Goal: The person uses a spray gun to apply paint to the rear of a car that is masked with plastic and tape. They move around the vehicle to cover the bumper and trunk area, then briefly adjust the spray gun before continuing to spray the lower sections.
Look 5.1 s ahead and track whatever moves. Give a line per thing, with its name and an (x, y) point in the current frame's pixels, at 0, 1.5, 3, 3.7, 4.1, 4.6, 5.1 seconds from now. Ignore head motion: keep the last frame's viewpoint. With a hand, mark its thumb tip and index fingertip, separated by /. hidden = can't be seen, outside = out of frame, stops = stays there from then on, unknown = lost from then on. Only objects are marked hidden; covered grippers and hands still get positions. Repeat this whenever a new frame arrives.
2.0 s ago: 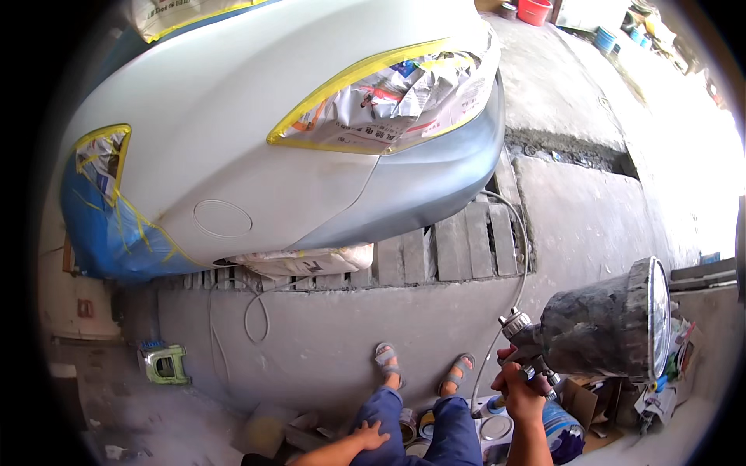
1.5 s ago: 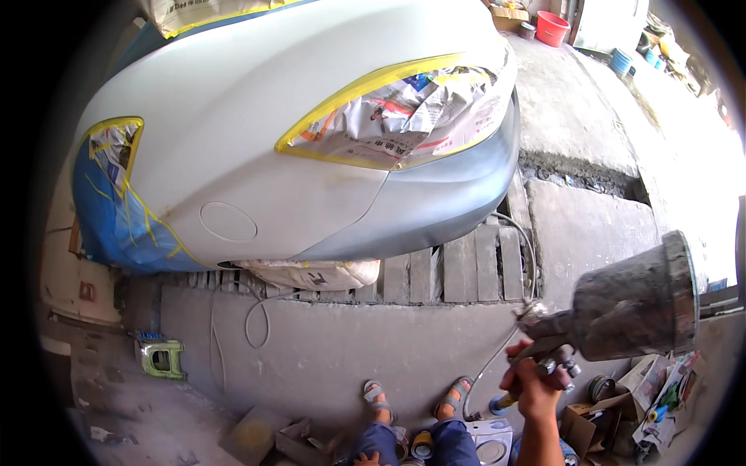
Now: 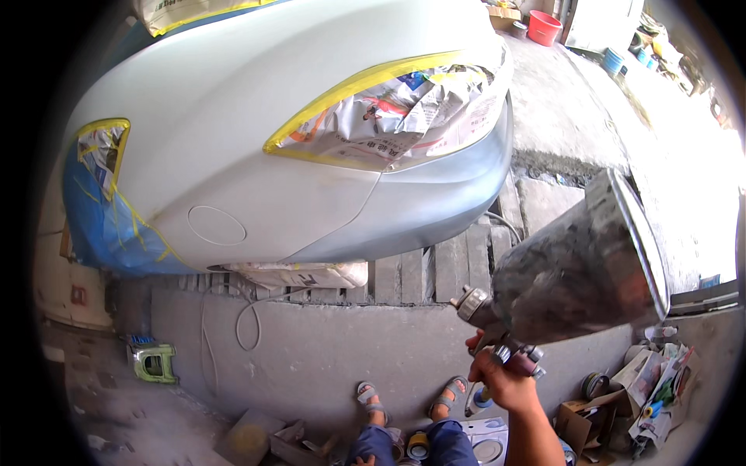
paint spray gun with cup: (542, 297) (660, 119) (627, 123) (620, 169) (603, 222) (608, 289) (429, 360)
grey air hose: (508, 227) (558, 275) (584, 245) (570, 266) (564, 269) (543, 297) (492, 304)
right hand: (480, 356)/(478, 344) (640, 191)/(632, 203) (616, 166)/(614, 173) (602, 211)/(598, 215) (580, 266)/(577, 263) (572, 318)/(568, 315) (429, 351)/(430, 339)

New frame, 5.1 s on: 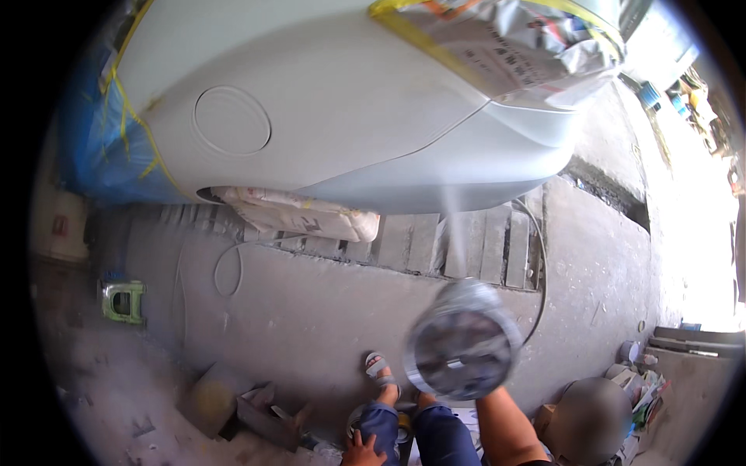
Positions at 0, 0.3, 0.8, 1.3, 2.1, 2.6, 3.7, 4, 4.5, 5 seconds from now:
paint spray gun with cup: (463, 338) (332, 343) (393, 343) (382, 359) (511, 366) (399, 369) (309, 307) (312, 306) (345, 283) (371, 269)
grey air hose: (544, 285) (534, 301) (468, 278) (431, 262) (464, 293) (462, 291) (392, 310) (376, 308) (395, 299) (382, 320)
left hand: (387, 454)/(373, 434) (367, 444)/(348, 428) (326, 432)/(314, 422) (313, 427)/(304, 418) (299, 404)/(293, 392) (248, 370)/(245, 355) (242, 274)/(242, 262) (241, 272)/(242, 259) stops
right hand: (464, 327)/(469, 313) (375, 336)/(372, 313) (391, 321)/(406, 300) (350, 338)/(355, 322) (424, 358)/(435, 351) (351, 345)/(357, 337) (283, 274)/(290, 272) (288, 276)/(292, 275) (317, 268)/(319, 272) (337, 264)/(337, 267)

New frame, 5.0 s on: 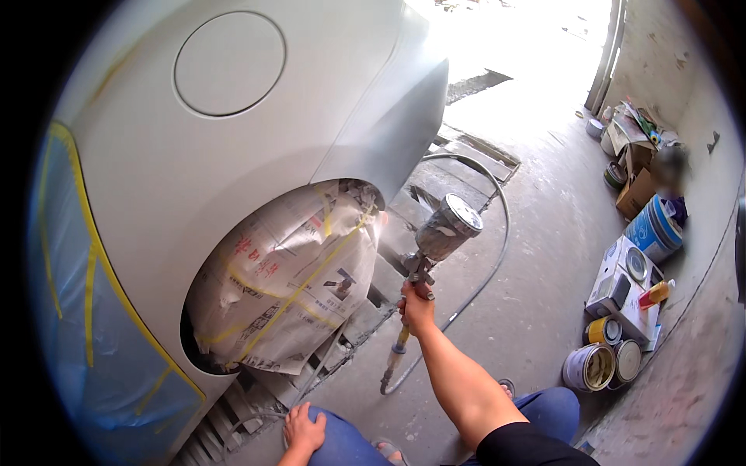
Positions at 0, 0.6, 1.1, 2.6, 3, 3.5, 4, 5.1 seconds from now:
paint spray gun with cup: (437, 242) (576, 181) (665, 58) (514, 212) (554, 124) (494, 246) (536, 130) (495, 209)
grey air hose: (499, 259) (512, 197) (464, 285) (437, 311) (445, 280) (428, 319) (440, 290) (448, 284)
left hand: (323, 416)/(308, 404) (461, 407)/(454, 402) (490, 357)/(486, 351) (499, 307)/(491, 310) (507, 298)/(499, 297) (499, 309)/(491, 309) (513, 314)/(504, 316) (516, 303)/(514, 306)
right hand: (407, 282)/(409, 288) (536, 221)/(525, 218) (656, 78)/(650, 85) (505, 204)/(508, 206) (531, 145)/(532, 150) (489, 235)/(484, 234) (522, 152)/(525, 156) (496, 222)/(488, 213)

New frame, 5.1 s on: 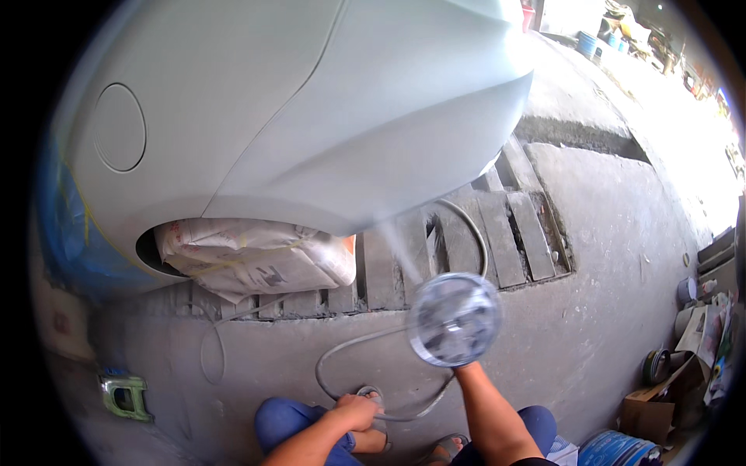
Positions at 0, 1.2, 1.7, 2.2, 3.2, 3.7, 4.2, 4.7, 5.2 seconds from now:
paint spray gun with cup: (452, 319) (483, 254) (488, 261) (537, 271) (638, 217) (642, 182) (655, 210) (651, 71) (657, 97)
grey air hose: (338, 347) (373, 422) (352, 404) (378, 421) (426, 368) (449, 336) (475, 350) (549, 344) (546, 358)
left hand: (371, 415)/(374, 413) (349, 425)/(343, 417) (326, 401)/(318, 396) (345, 410)/(331, 406) (417, 456)/(401, 452) (487, 429)/(467, 432) (536, 439)/(511, 453) (631, 410)/(614, 429) (641, 428)/(622, 453)
right hand: (438, 333)/(441, 317) (452, 295)/(456, 295) (454, 287)/(451, 295) (494, 307)/(500, 304) (603, 260)/(603, 262) (633, 216)/(629, 219) (648, 227)/(644, 227) (655, 105)/(652, 106) (677, 136)/(671, 144)

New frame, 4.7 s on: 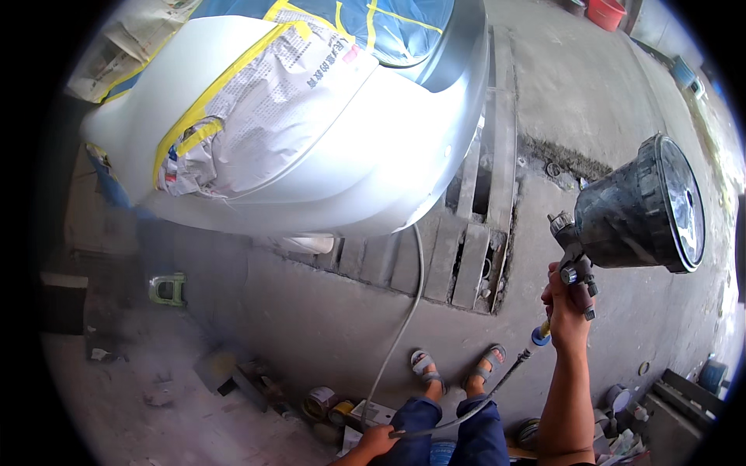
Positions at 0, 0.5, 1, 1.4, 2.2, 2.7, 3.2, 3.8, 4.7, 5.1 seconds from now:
paint spray gun with cup: (612, 227) (530, 286) (535, 296) (425, 313) (537, 207) (599, 151) (600, 150) (527, 199) (500, 223) (500, 219)
grey air hose: (387, 359) (379, 365) (372, 370) (362, 367) (377, 361) (450, 360) (443, 354) (438, 325) (436, 347) (441, 347)
left hand: (402, 435)/(390, 435) (398, 451)/(384, 452) (383, 451)/(375, 451) (373, 461)/(367, 458) (417, 442)/(407, 447) (513, 428)/(504, 436) (500, 396)/(492, 403) (476, 364)/(465, 363) (490, 386)/(481, 390) (497, 380)/(489, 383)
right hand: (547, 281)/(551, 276) (466, 345)/(467, 340) (454, 342)/(459, 322) (357, 369)/(366, 356) (501, 298)/(499, 294) (570, 214)/(567, 218) (567, 198)/(564, 202) (508, 252)/(506, 249) (501, 262)/(501, 261) (489, 259)/(486, 254)

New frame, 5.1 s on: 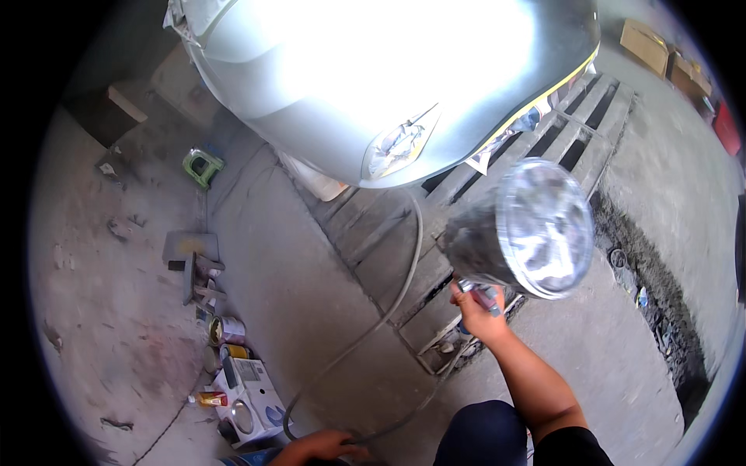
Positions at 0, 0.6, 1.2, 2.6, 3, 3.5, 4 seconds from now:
paint spray gun with cup: (504, 242) (499, 259) (575, 244) (522, 247) (636, 208) (510, 240) (593, 247)
grey air hose: (332, 363) (335, 354) (355, 355) (374, 354) (378, 345) (348, 355) (343, 351)
left hand: (359, 452)/(354, 447) (357, 456)/(352, 449) (349, 461)/(342, 455) outside/(355, 465) outside/(394, 456) (348, 447)/(340, 440) (360, 441)/(356, 434)
right hand: (452, 290)/(454, 282) (453, 307)/(458, 305) (518, 279)/(517, 287) (494, 298)/(497, 300) (581, 249)/(587, 251) (485, 308)/(495, 301) (534, 294)/(535, 274)

